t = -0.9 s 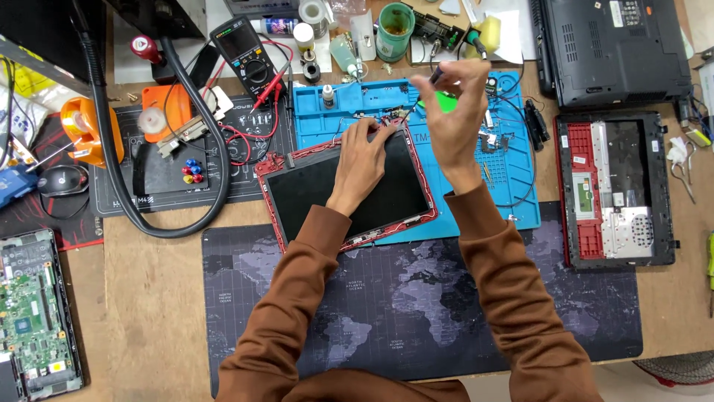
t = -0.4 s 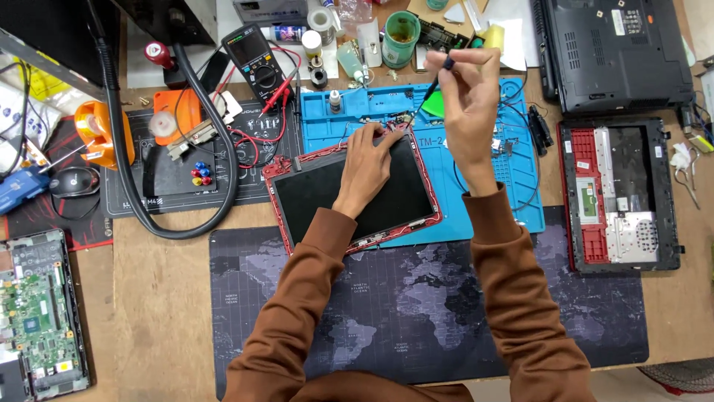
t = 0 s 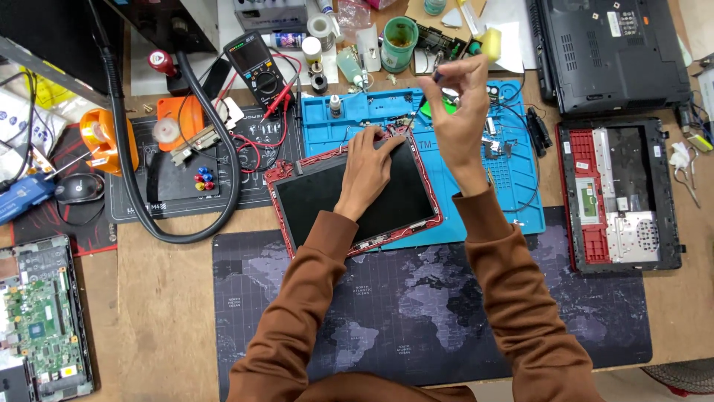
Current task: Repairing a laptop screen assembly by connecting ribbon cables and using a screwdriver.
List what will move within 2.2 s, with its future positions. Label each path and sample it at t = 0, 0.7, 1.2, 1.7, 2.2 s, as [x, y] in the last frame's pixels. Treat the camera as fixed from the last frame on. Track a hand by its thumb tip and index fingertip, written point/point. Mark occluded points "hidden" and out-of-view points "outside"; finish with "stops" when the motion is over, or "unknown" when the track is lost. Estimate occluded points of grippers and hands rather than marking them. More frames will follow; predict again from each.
black precision screwdriver: [424, 99] [423, 105] [439, 98] [453, 107] [447, 149]
left hand: [384, 153]/[402, 137] [388, 147]/[392, 143] [387, 145]/[388, 141] [384, 142]/[386, 144] [389, 129]/[386, 139]
right hand: [421, 77]/[442, 69] [424, 91]/[440, 75] [450, 90]/[471, 73] [468, 99]/[505, 82] [448, 154]/[441, 143]

